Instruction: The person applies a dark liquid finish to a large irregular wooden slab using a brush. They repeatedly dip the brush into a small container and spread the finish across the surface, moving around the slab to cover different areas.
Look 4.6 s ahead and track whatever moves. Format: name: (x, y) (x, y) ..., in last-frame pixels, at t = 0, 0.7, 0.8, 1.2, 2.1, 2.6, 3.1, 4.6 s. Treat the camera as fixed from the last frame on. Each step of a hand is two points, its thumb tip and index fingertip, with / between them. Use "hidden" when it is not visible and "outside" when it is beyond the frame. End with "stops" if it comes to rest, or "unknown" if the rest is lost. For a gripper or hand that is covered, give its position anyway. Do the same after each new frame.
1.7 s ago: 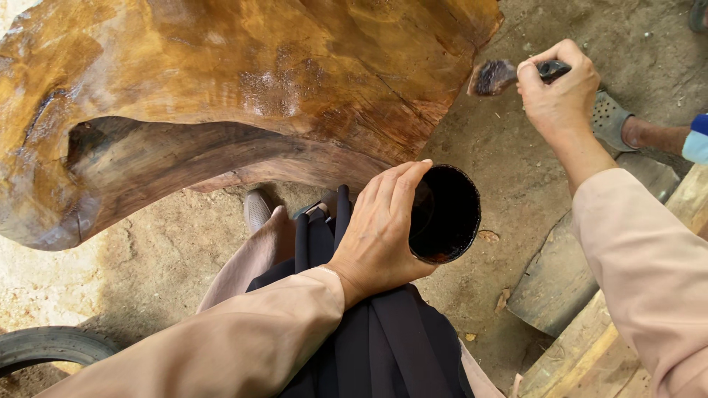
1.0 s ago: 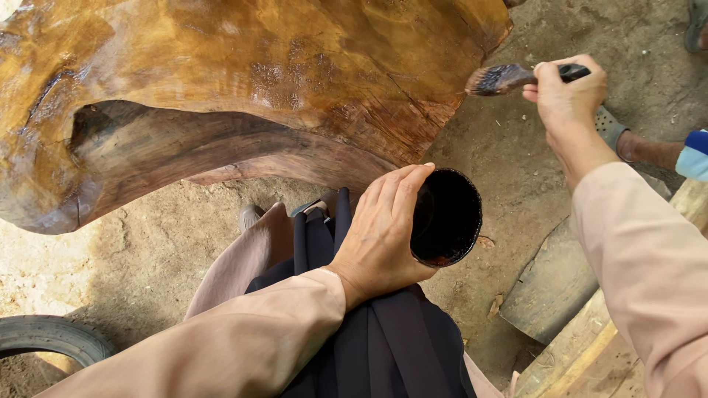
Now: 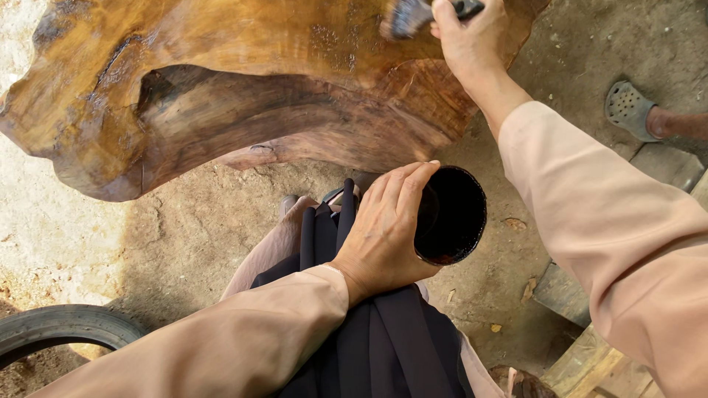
round black container: (449, 216) (418, 231) (414, 229) (391, 233) (382, 245) (392, 242) (384, 242) (423, 236)
black-handled paintbrush: (429, 13) (427, 24) (405, 25) (482, 99) (354, 66) (388, 96) (482, 108) (479, 113)
left hand: (442, 255)/(432, 163) (416, 267)/(400, 180) (410, 266)/(395, 178) (395, 269)/(368, 184) (386, 279)/(358, 197) (392, 279)/(369, 193) (387, 274)/(364, 193) (415, 271)/(412, 183)
right hand: (449, 10)/(455, 9) (440, 20)/(444, 21) (425, 27)/(430, 30) (482, 84)/(489, 86) (365, 78)/(375, 72) (394, 112)/(403, 107) (480, 102)/(489, 100) (481, 108)/(486, 107)

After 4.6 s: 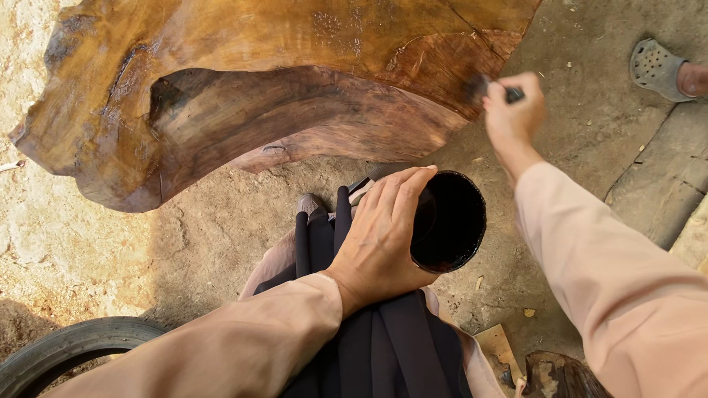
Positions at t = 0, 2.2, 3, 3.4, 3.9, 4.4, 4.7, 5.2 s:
round black container: (447, 222) (473, 129) (496, 131) (510, 137) (507, 144) (498, 156) (478, 170) (342, 217)
black-handled paintbrush: (493, 91) outside outside outside outside outside outside outside
left hand: (441, 259)/(431, 168) (475, 179)/(436, 76) (493, 181)/(467, 73) (506, 185)/(486, 77) (507, 192)/(482, 86) (498, 202)/(470, 101) (476, 211)/(450, 113) (358, 247)/(299, 173)
right hand: (494, 85)/(500, 84) outside outside outside outside outside outside outside

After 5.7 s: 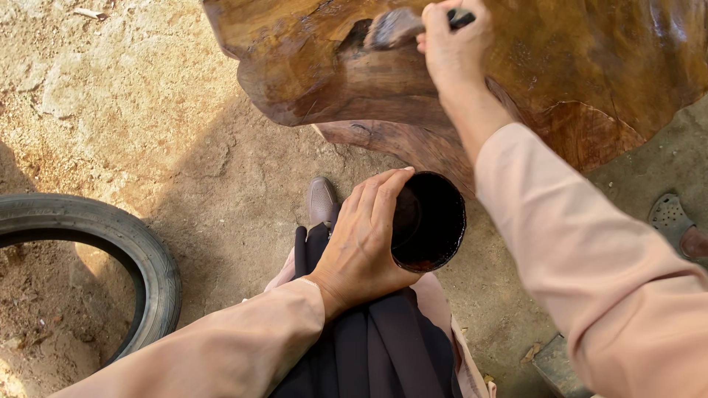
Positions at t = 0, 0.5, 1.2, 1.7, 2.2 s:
round black container: (427, 222) (385, 210) (403, 212) (412, 210) (420, 215)
black-handled paintbrush: (418, 25) (401, 43) (433, 43) (397, 27) (430, 40)
left hand: (423, 258)/(408, 168) (392, 247)/(353, 161) (407, 248)/(375, 158) (414, 248)/(387, 157) (417, 253)/(400, 161)
right hand: (439, 19)/(446, 23) (429, 49)/(425, 54) (439, 36)/(442, 42) (410, 23)/(419, 21) (443, 42)/(451, 45)

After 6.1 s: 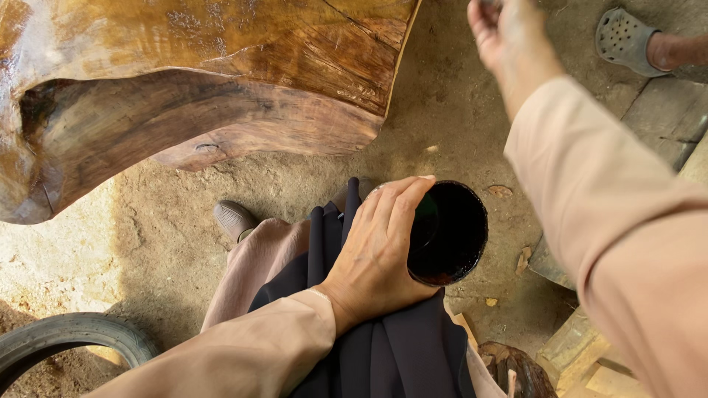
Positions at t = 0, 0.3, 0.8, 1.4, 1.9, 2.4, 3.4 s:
round black container: (446, 233) (442, 242) (399, 253) (347, 257) (329, 255) (295, 245) (173, 138)
black-handled paintbrush: (489, 6) (474, 57) (449, 110) (420, 22) (462, 37) (421, 42) (517, 133)
left hand: (446, 267)/(429, 177) (436, 278)/(428, 187) (396, 291)/(381, 200) (353, 294)/(318, 207) (341, 293)/(294, 207) (318, 273)/(253, 196) (226, 186)/(84, 67)
right hand: outside (491, 54)/(493, 57) (464, 104)/(471, 110) (418, 23)/(426, 21) (473, 29)/(485, 26) (430, 33)/(441, 35) (548, 153)/(540, 151)

